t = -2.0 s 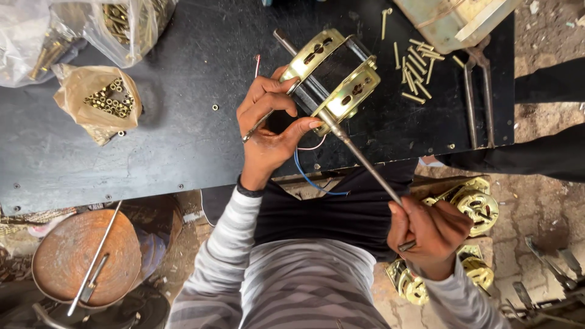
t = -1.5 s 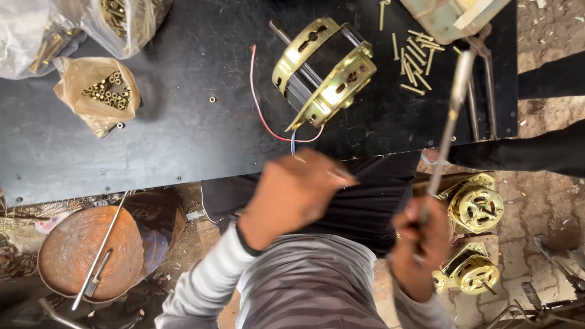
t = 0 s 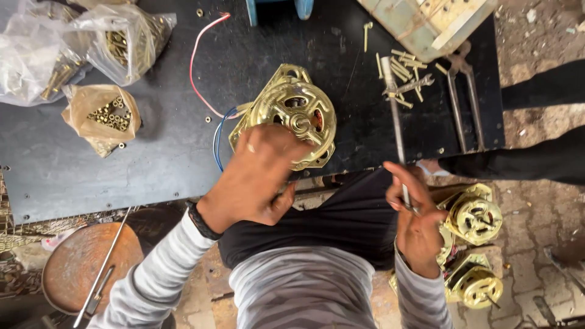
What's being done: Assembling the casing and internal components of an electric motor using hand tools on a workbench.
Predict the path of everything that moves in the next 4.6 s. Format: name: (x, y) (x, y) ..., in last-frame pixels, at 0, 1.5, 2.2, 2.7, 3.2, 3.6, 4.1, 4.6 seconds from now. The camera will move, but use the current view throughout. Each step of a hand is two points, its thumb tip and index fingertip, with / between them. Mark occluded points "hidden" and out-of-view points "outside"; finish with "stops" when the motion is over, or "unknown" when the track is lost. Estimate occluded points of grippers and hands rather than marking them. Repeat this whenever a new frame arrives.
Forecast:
brass-coloured electric motor with wires: (291, 121) (296, 120) (298, 116) (300, 117) (301, 118) (302, 119) (302, 121) (300, 116)
T-handle socket wrench: (398, 133) (367, 153) (365, 114) (359, 86) stops
steel pincers: (463, 91) (463, 91) (463, 91) (459, 80) (485, 129) (426, 203) (355, 183) (387, 175)
left hand: (285, 179)/(310, 143) (313, 138)/(335, 85) (323, 119)/(332, 81) (340, 136)/(301, 85) (334, 134)/(309, 79) (320, 103)/(338, 74) (344, 128)/(305, 112) (318, 102)/(336, 75)
right hand: (447, 213)/(391, 164) (365, 193)/(363, 164) (373, 149)/(377, 129) (438, 104)/(480, 85) (466, 145)/(462, 131) (402, 198)/(393, 206) (337, 206)/(340, 202) (359, 190)/(363, 188)

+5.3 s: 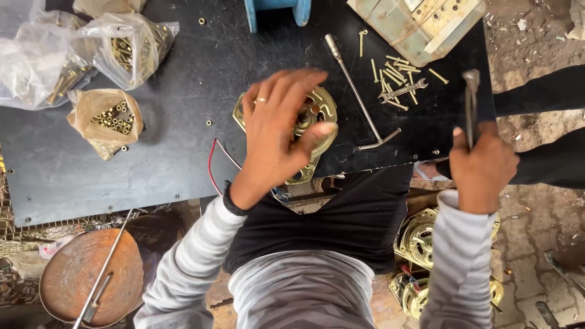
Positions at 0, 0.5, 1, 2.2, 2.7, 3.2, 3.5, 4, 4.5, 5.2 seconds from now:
brass-coloured electric motor with wires: (294, 123) (295, 127) (277, 139) (278, 77) (281, 68) (259, 58) stops
steel pincers: (471, 110) (424, 111) stops
blue spool stand: (277, 11) (277, 11) outside (272, 127) (254, 104) stops
electrical test box with sockets: (418, 23) (418, 23) (418, 23) (418, 23) (418, 23) (407, 21) (420, 87) (305, 151) (258, 151) (265, 153)
left hand: (332, 126)/(316, 86) (307, 122)/(274, 103) (271, 11)/outside (218, 98)/(241, 74) (251, 94)/(230, 53) (293, 116)/(313, 107) (283, 161)/(306, 162) (271, 168)/(292, 172) (260, 167)/(286, 178) (232, 218)/(239, 221)
right hand: (459, 130)/(475, 137) (347, 140)/(360, 81) (284, 107)/(292, 85) (270, 36)/(281, 6) (320, 99)/(344, 24) (403, 40)/outside (419, 133)/(468, 50) (335, 186)/(319, 124) (295, 157)/(294, 135) (426, 146)/(408, 156)

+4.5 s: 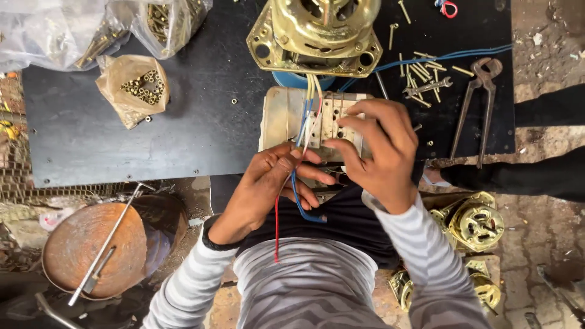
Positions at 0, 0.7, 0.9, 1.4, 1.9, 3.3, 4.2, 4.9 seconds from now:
electrical test box with sockets: (315, 123) (339, 124) stops
left hand: (294, 147)/(315, 162) (264, 193)/(270, 196) (302, 154)/(307, 150) (341, 151)/(344, 143) (308, 104)/(309, 106) (313, 117)/(316, 119) (316, 106)/(317, 106) (324, 112)/(325, 109)
right hand: (329, 142)/(335, 119) (463, 145)/(443, 153) (365, 179)/(357, 163) (348, 168)/(345, 178) (367, 168)/(361, 179) (339, 146)/(352, 143) (513, 101)/(498, 107) (483, 102)/(481, 105)

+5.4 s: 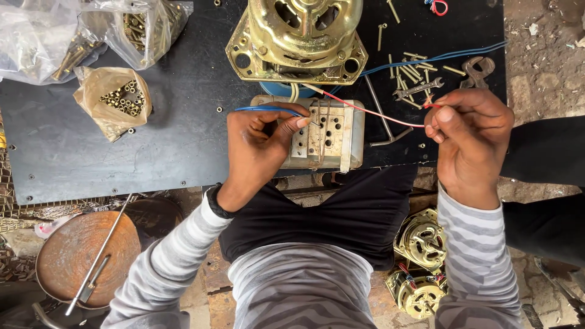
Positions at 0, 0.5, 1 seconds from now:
left hand: (307, 119)/(309, 116) (317, 127)/(317, 122) (316, 131)/(320, 124)
right hand: (442, 110)/(445, 109) (394, 114)/(399, 109) (376, 122)/(376, 114)

